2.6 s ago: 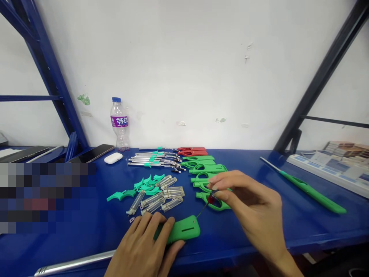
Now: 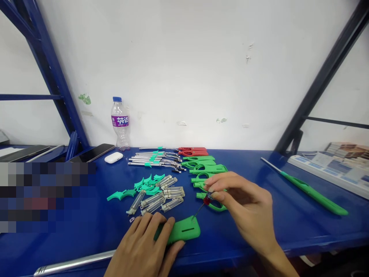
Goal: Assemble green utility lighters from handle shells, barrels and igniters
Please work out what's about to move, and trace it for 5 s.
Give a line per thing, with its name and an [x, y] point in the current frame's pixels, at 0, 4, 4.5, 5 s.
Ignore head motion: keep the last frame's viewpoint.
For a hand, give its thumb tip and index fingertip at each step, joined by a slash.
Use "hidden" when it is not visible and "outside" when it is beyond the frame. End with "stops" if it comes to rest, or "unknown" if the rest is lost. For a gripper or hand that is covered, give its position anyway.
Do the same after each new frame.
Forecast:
right hand: [209, 188]/[210, 192] [206, 194]/[200, 187] [209, 193]/[207, 197] [206, 195]/[195, 188]

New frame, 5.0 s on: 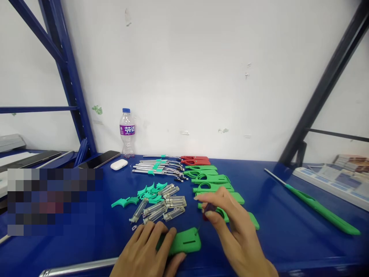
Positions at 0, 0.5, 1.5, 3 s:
green handle shell half: [176, 243] [176, 244] [177, 243] [177, 252]
left hand: [177, 252]/[174, 230] [176, 252]/[175, 231] [176, 251]/[175, 230] [178, 261]/[181, 237]
right hand: [207, 205]/[196, 198] [211, 206]/[197, 193] [202, 214]/[199, 205] [204, 207]/[200, 199]

